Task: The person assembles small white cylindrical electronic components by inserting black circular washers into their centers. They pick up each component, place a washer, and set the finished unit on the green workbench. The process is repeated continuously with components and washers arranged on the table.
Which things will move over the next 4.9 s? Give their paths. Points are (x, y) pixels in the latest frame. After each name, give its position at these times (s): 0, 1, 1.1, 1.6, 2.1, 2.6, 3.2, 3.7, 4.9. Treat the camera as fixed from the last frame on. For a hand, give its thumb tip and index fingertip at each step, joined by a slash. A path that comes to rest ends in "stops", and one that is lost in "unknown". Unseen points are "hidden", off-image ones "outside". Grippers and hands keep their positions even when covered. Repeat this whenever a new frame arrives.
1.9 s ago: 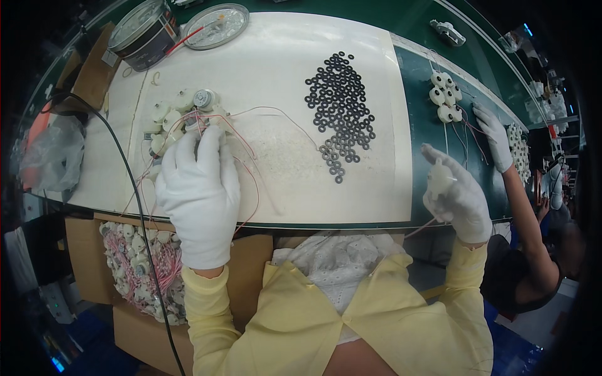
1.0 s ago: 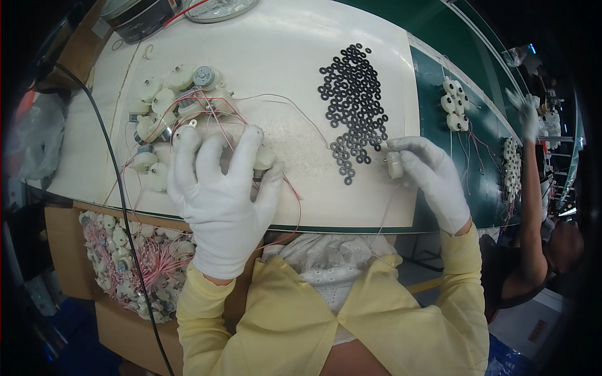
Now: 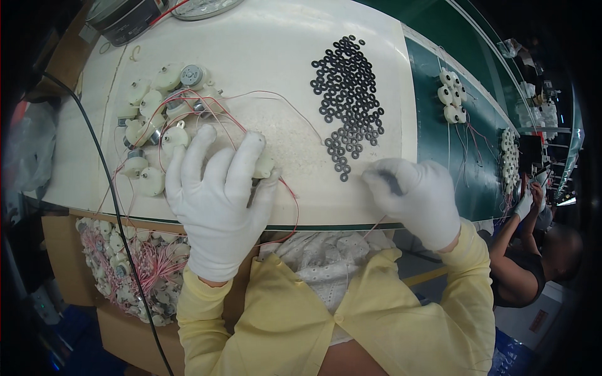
white cylindrical motor with pink wires: (388, 182) (476, 145) (486, 129) (477, 112) (477, 112) hidden hidden hidden hidden
white cylindrical motor with pink wires: (263, 167) (249, 163) (249, 166) (241, 169) (262, 192) (373, 221) (398, 191) (412, 173) (383, 178)
white cylindrical motor with pink wires: hidden hidden hidden hidden hidden hidden hidden (277, 133) (272, 185)
left hand: (261, 173)/(255, 133) (249, 172)/(244, 137) (252, 173)/(244, 136) (243, 177)/(233, 145) (270, 214)/(243, 152) (364, 264)/(367, 181) (252, 125)/(244, 94) (279, 143)/(272, 99) (270, 189)/(280, 153)
right hand: (366, 177)/(380, 171) (446, 141)/(455, 127) (466, 130)/(471, 110) (464, 121)/(465, 98) (321, 256)/(333, 213) (348, 244)/(374, 176) (434, 174)/(420, 156) (426, 196)/(412, 156) (385, 190)/(376, 164)

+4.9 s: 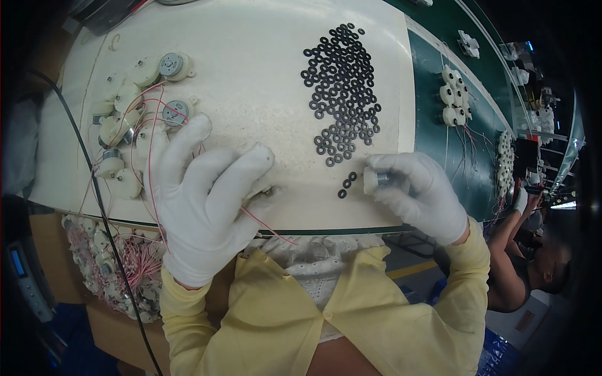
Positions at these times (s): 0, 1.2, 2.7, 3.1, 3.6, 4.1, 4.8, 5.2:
white cylindrical motor with pink wires: (376, 180) (404, 170) (451, 117) stops
white cylindrical motor with pink wires: (256, 186) (268, 179) (273, 179) (257, 171) (432, 227) (449, 201) (408, 176) (408, 176)
left hand: (254, 189)/(265, 153) (234, 200)/(257, 148) (224, 211)/(265, 154) (176, 253)/(205, 208) (185, 59)/(184, 42) (272, 152)/(266, 134) (264, 158)/(268, 137) (255, 165)/(265, 141)
right hand: (377, 194)/(370, 166) (405, 160)/(406, 144) (442, 156)/(450, 129) (261, 175)/(274, 159) (430, 211)/(400, 198) (451, 174)/(436, 203) (353, 284)/(351, 238) (372, 285)/(369, 240)

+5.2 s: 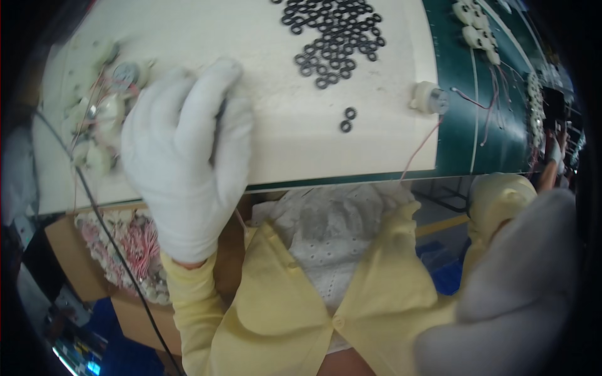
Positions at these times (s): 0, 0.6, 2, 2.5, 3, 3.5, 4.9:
white cylindrical motor with pink wires: (429, 98) (429, 98) (376, 104) (408, 125) (445, 109) (425, 96) (480, 52)
white cylindrical motor with pink wires: hidden hidden hidden hidden hidden (217, 120) (233, 154)
left hand: (223, 107)/(224, 74) (226, 100)/(226, 63) (242, 108)/(239, 66) (235, 112)/(236, 66) (228, 124)/(225, 76) (216, 124)/(216, 78) (229, 141)/(231, 106)
right hand: (397, 251)/(385, 185) (441, 137)/(440, 52) (410, 124)/(368, 107) (422, 124)/(398, 105) (496, 88)/(488, 67) (441, 127)/(438, 92) (411, 170)/(418, 86)

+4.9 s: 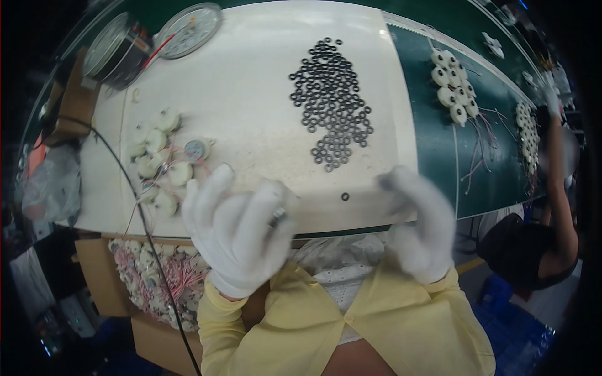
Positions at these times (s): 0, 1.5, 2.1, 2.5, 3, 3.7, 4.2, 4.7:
white cylindrical motor with pink wires: (278, 216) (401, 171) (371, 196) (368, 189) (390, 196) (388, 168) (471, 138) (469, 129)
white cylindrical motor with pink wires: (181, 173) (181, 173) (181, 173) (215, 161) hidden hidden hidden hidden
left hand: (272, 206)/(277, 187) (214, 159)/(186, 130) (213, 163)/(195, 153) (221, 165)/(205, 142) (236, 172)/(234, 150) (222, 174)/(223, 151) (221, 177)/(222, 155) (225, 176)/(226, 150)
right hand: (392, 224)/(393, 167) (389, 173)/(404, 155) (377, 205)/(364, 185) (389, 201)/(358, 187) (395, 206)/(380, 188) (399, 173)/(391, 147) (465, 148)/(474, 138) (474, 142)/(469, 132)

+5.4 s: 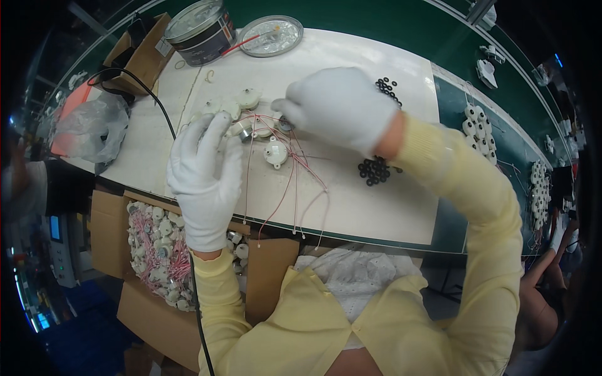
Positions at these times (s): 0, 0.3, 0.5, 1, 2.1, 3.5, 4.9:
white cylindrical motor with pink wires: (287, 121) (284, 129) (297, 126) (335, 146) (407, 180) (399, 199) (420, 207)
white cylindrical motor with pink wires: (276, 152) (276, 152) (276, 152) hidden (293, 188) (287, 183) (289, 184)
left hand: (230, 143)/(224, 119) (214, 124)/(204, 101) (268, 101)/(258, 86) (301, 142)/(299, 127) (298, 193)/(298, 161) (298, 182)/(293, 158) (302, 183)/(295, 159)
right hand: (287, 112)/(309, 110) (284, 130)/(307, 130) (294, 142)/(315, 138) (328, 151)/(331, 133) (409, 185)/(402, 167) (395, 206)/(409, 200) (402, 225)/(415, 194)

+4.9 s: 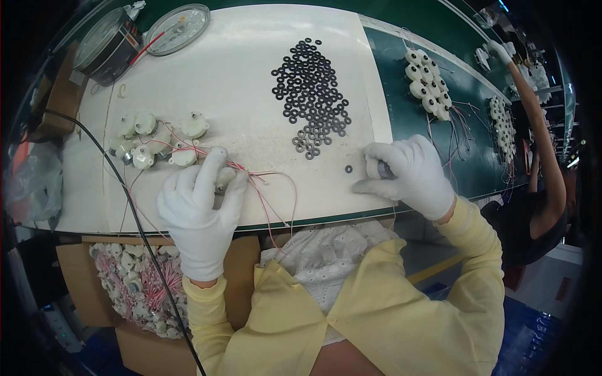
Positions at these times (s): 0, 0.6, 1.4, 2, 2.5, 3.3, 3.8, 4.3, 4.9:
white cylindrical motor with pink wires: (378, 167) (367, 164) (363, 163) (372, 161) (377, 137) (406, 173) (416, 157) (424, 152) (458, 134)
white cylindrical motor with pink wires: (225, 179) (228, 179) (228, 178) (226, 175) (226, 177) (217, 179) (212, 180) stops
left hand: (238, 175)/(222, 150) (239, 176)/(222, 152) (240, 176)/(223, 153) (236, 173)/(222, 150) (234, 175)/(222, 150) (229, 177)/(215, 152) (227, 177)/(212, 153) (221, 178)/(208, 154) (222, 179)/(210, 154)
right hand: (363, 191)/(370, 154) (374, 178)/(354, 146) (376, 175)/(368, 154) (379, 176)/(375, 157) (396, 147)/(375, 127) (419, 187)/(421, 178) (414, 166)/(406, 148) (429, 184)/(452, 147) (447, 137)/(456, 114)

